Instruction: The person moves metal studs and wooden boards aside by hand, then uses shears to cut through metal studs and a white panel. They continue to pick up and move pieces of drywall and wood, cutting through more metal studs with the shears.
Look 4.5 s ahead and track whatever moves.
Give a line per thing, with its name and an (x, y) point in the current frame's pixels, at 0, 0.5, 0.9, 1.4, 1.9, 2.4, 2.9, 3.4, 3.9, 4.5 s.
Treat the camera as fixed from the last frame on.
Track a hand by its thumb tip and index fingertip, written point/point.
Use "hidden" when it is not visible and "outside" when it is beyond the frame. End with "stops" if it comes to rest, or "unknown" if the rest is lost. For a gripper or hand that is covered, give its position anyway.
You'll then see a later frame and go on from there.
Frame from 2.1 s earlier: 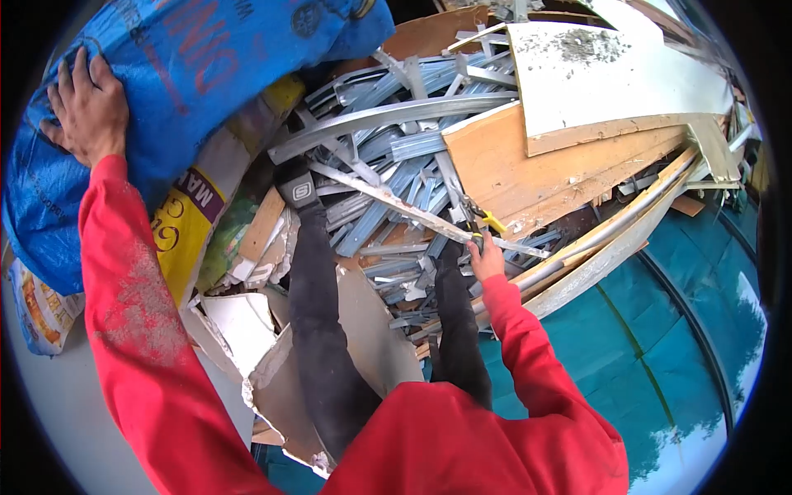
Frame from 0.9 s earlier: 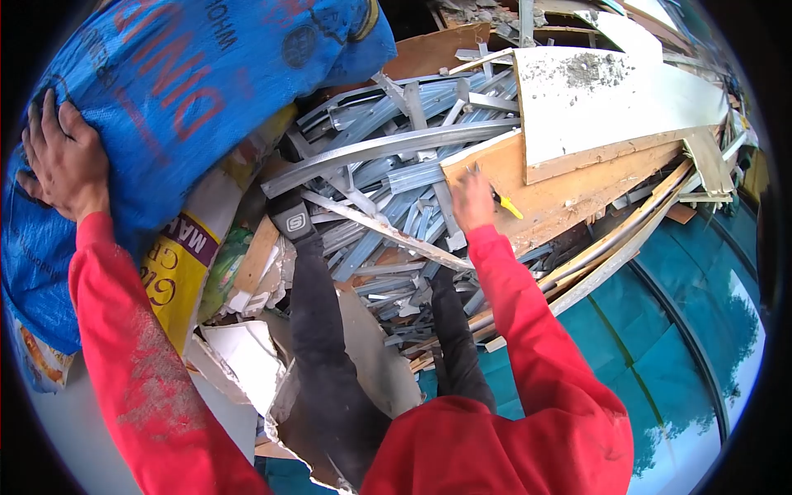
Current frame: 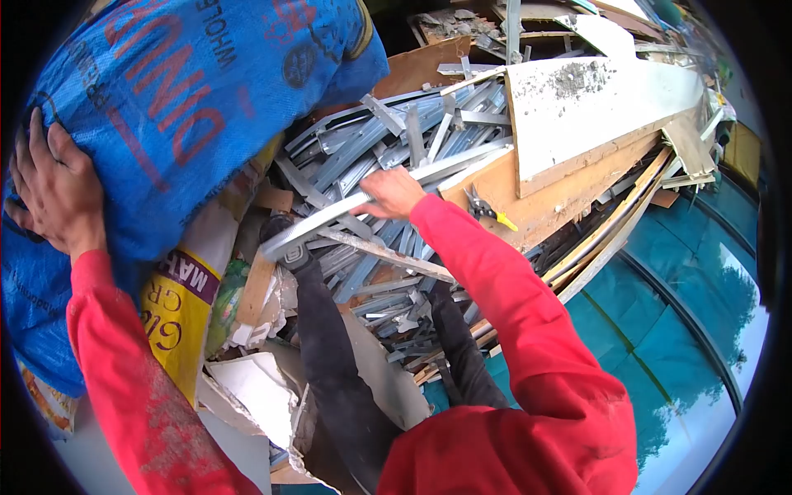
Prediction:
long silver metal stud: (396, 186) (409, 200) (410, 199) (414, 177) stops
stained white panel with plywood back: (606, 109) (606, 109) (606, 109) (621, 114) (643, 147) (655, 217) (643, 217) (636, 223) (634, 227) (641, 229)
right hand: (356, 213)/(375, 192) (365, 232)/(384, 210) (362, 234)/(378, 214) (489, 84)/(505, 67) (558, 160)/(570, 145) (600, 324)/(610, 317) (587, 326)/(586, 314) (581, 292)/(594, 276) (572, 302)/(586, 289) (536, 250)/(540, 234)

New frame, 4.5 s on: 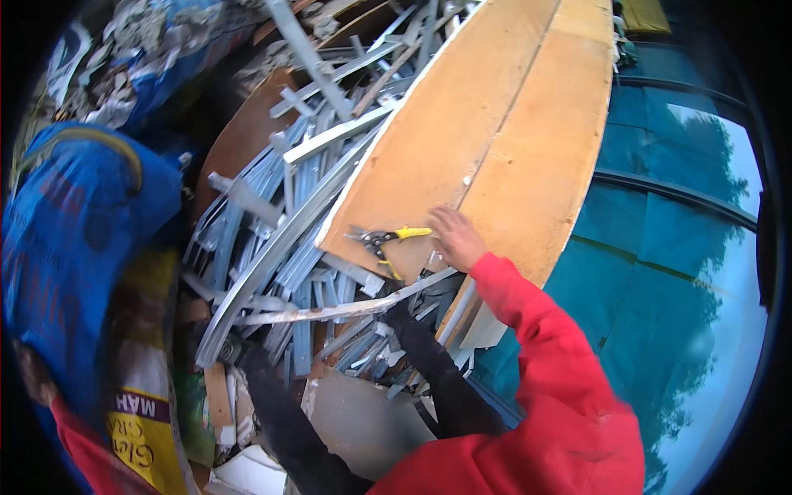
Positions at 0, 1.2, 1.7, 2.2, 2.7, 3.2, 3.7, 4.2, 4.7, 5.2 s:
yellow-handled metal shears: (376, 241) (99, 300) hidden hidden hidden hidden hidden hidden hidden hidden
long silver metal stud: (287, 233) (287, 233) (287, 233) (287, 233) (287, 233) (287, 233) (287, 233) (298, 239) (304, 239) (319, 247)
long plywood panel with white face: (442, 130) (442, 130) (442, 130) (443, 125) (510, 150) (526, 162) (527, 152) stops
right hand: (436, 240)/(431, 221) (111, 323)/(102, 291) unknown

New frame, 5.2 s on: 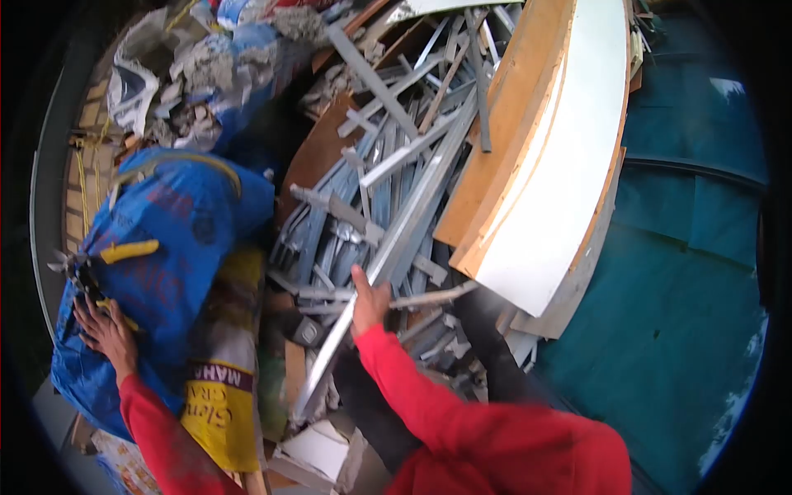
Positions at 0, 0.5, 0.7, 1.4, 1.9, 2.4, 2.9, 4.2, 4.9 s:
long silver metal stud: (394, 241) (371, 212) (354, 207) (376, 248) (432, 249) (426, 237) (429, 192) (401, 144) (348, 136)
right hand: (356, 267)/(370, 266) (328, 233)/(341, 224) (313, 221)/(328, 216) (352, 249)/(360, 243) (413, 287)/(411, 284) (431, 246)/(412, 268) (415, 213)/(392, 212) (346, 166)/(353, 183) (293, 139)/(276, 148)

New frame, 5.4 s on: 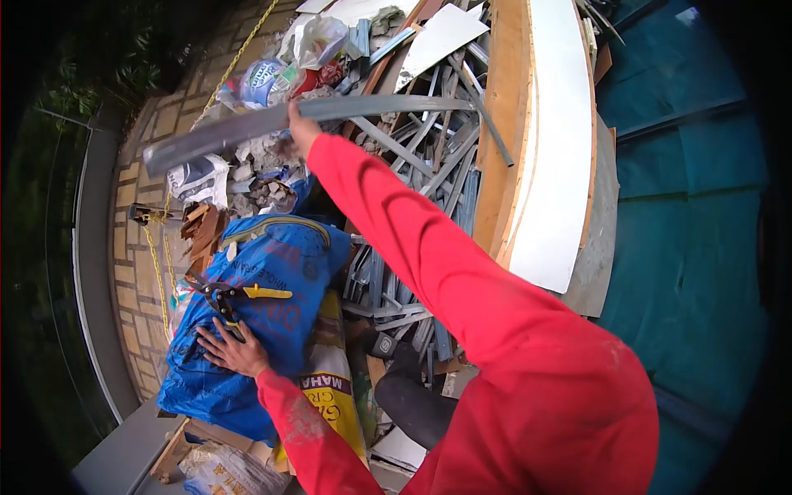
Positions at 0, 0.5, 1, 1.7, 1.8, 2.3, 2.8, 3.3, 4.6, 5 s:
long silver metal stud: (322, 109) (377, 205) (423, 250) (437, 230) stops
thin dark gray metal strip: (480, 105) (480, 105) (480, 105) (480, 105) (480, 105) (473, 113) (495, 203) (546, 218) (568, 331) (559, 322)
right hand: (292, 102)/(281, 128) (358, 230)/(365, 249) (405, 286)/(400, 278) (484, 272)/(485, 272) (490, 247)/(491, 246) (488, 170)/(493, 156) (522, 271)/(512, 273) (599, 325)/(600, 336) (579, 388)/(579, 394) (563, 365)/(566, 371)

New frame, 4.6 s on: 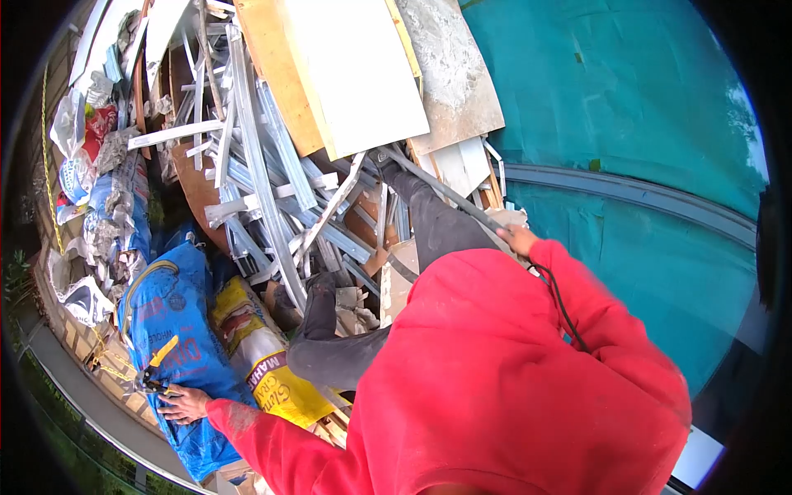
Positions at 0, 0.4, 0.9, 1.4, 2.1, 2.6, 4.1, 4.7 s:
thin dark gray metal strip: (433, 183) (425, 173) (420, 175) (421, 175) (415, 178) (423, 188) hidden hidden
right hand: (498, 232)/(507, 234) (468, 211)/(479, 213) (465, 233)/(475, 231) (466, 231)/(475, 225) (476, 263)/(478, 255) (473, 266)/(477, 254) (378, 130)/(378, 106) (309, 46)/(309, 26)

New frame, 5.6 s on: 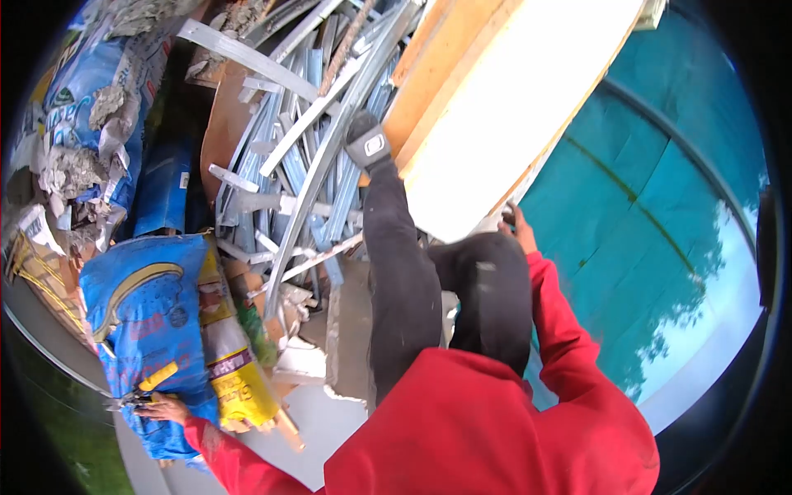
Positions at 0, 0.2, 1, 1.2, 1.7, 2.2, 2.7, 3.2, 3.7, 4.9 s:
yellow-handled metal shears: (136, 396) (136, 396) (165, 295) (334, 115) outside (493, 6) (454, 14) (451, 5) (452, 2) (446, 8)
long silver metal stud: (324, 155) (324, 155) (324, 155) (324, 155) (324, 155) (324, 155) (321, 122) (300, 96) (279, 49) (282, 69)
left hand: (158, 391)/(146, 397) (155, 391)/(139, 405) (185, 324)/(173, 328) (330, 142)/(313, 137) (483, 25)/(469, 22) (362, 95)/(359, 100) (323, 109)/(325, 106) (313, 66)/(307, 73) outside (292, 25)/(280, 40)
right hand: (501, 223)/(509, 201) (518, 216)/(523, 192) (484, 57)/(477, 51) (466, 72)/(445, 58) (514, 35)/(484, 23) (488, 36)/(478, 33) (440, 28)/(435, 33) (433, 22)/(429, 25) (432, 18)/(428, 21) (426, 26)/(423, 31)

